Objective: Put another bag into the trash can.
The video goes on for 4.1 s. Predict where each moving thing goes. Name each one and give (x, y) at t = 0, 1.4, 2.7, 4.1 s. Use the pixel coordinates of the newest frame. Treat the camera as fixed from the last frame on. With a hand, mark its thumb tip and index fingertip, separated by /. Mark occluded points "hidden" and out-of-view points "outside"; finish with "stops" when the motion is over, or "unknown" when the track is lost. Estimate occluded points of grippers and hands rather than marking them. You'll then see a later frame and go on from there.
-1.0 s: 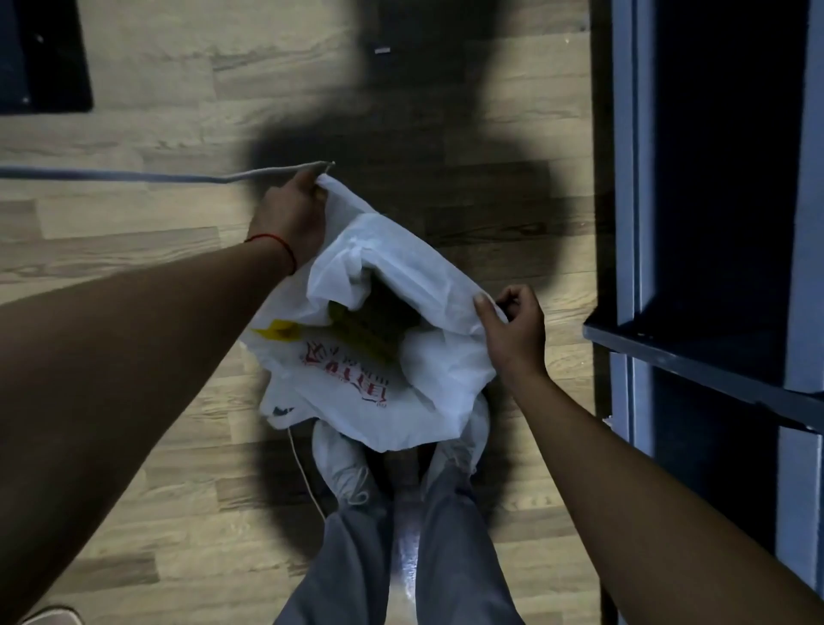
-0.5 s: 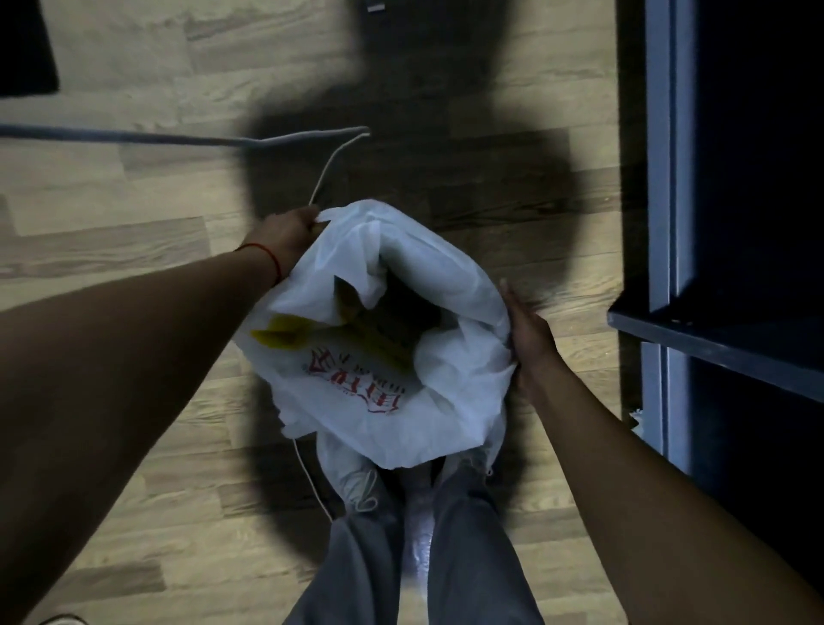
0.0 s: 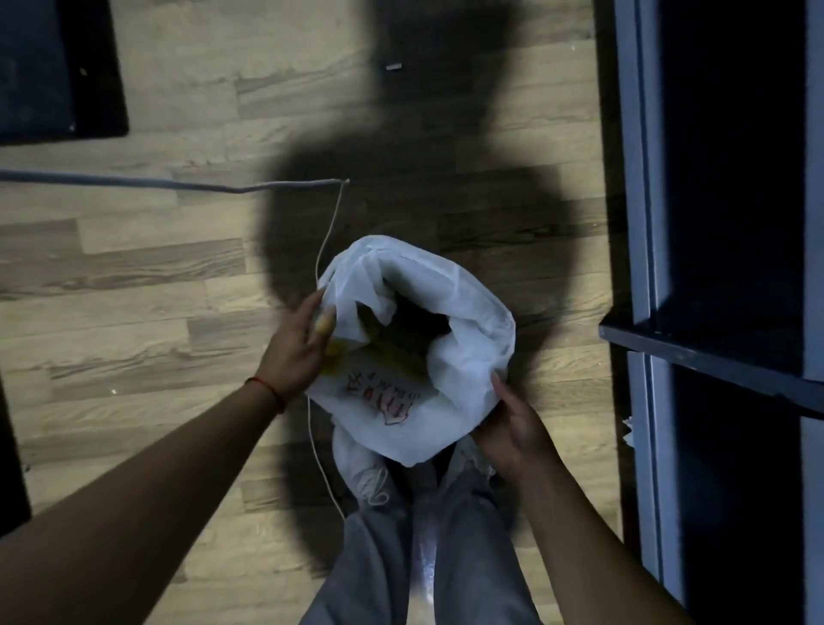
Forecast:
white plastic bag with red print: (409, 348) (425, 319) (422, 317) (413, 331)
small green trash can: (409, 343) (424, 317) (422, 323) (411, 332)
left hand: (336, 307)/(333, 285) (321, 334)/(337, 332) (360, 381)/(348, 352) (354, 425)/(350, 397)
right hand: (493, 372)/(459, 367) (488, 326)/(475, 321) (528, 286)/(527, 320) (502, 398)/(521, 330)

